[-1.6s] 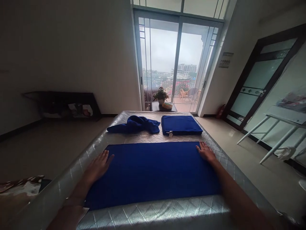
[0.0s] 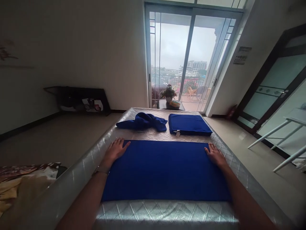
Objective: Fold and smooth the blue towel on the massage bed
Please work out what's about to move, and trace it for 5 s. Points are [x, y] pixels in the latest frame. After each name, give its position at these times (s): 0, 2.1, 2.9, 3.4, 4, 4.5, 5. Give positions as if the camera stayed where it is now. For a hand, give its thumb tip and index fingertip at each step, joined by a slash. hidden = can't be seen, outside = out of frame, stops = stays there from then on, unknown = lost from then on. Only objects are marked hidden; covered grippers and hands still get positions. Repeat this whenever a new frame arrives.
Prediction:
left hand: [129, 143]/[123, 139] [128, 143]/[123, 139] [128, 144]/[124, 140] [138, 142]/[132, 136] [156, 148]/[154, 141] [133, 143]/[130, 138] [133, 143]/[130, 138]
right hand: [206, 149]/[210, 144] [191, 150]/[185, 148] [198, 148]/[201, 143] [203, 147]/[205, 143] [203, 148]/[205, 142] [203, 147]/[206, 142] [167, 149]/[168, 143]

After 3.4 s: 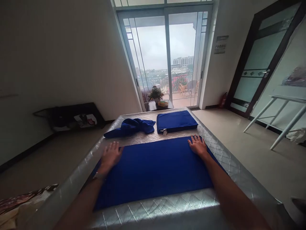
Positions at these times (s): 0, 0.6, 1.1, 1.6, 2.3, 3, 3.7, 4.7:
left hand: [124, 148]/[119, 143] [144, 150]/[142, 144] [121, 150]/[118, 145] [121, 149]/[118, 145] [120, 149]/[118, 145] [160, 149]/[158, 143] [117, 152]/[114, 147] [115, 153]/[114, 148]
right hand: [189, 140]/[192, 135] [189, 140]/[192, 135] [189, 140]/[193, 134] [152, 149]/[155, 142] [191, 141]/[194, 135] [190, 141]/[194, 135] [191, 140]/[195, 135] [180, 143]/[183, 136]

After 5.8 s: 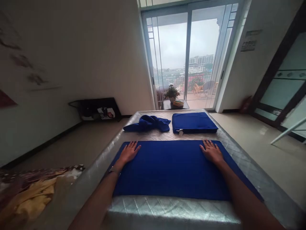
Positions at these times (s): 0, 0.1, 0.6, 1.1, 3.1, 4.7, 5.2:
left hand: [140, 147]/[137, 141] [134, 146]/[131, 142] stops
right hand: [201, 146]/[203, 140] [201, 146]/[203, 140] [186, 146]/[187, 139] [190, 148]/[194, 142] [212, 161]/[217, 153] [208, 176]/[207, 164] [177, 169]/[178, 157]

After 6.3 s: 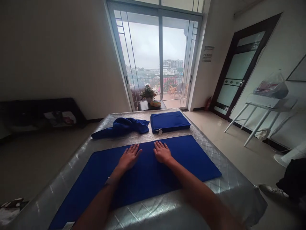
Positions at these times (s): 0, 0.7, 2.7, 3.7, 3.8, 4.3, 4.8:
right hand: [155, 148]/[155, 142] [190, 136]/[189, 135] [180, 138]/[181, 133] [176, 157]/[174, 148] [158, 167]/[157, 156] [188, 166]/[189, 156] [181, 164]/[181, 154]

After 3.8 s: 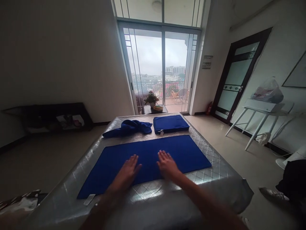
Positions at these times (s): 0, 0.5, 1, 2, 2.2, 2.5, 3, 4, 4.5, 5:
left hand: [138, 166]/[136, 158] [116, 181]/[115, 171] [130, 171]/[128, 163] unknown
right hand: [159, 161]/[159, 152] [186, 162]/[187, 153] [180, 159]/[180, 152] [193, 158]/[195, 151] [163, 157]/[165, 150] [155, 157]/[158, 150] [190, 150]/[194, 144] [179, 147]/[180, 142] [156, 145]/[159, 140] [184, 140]/[187, 136]

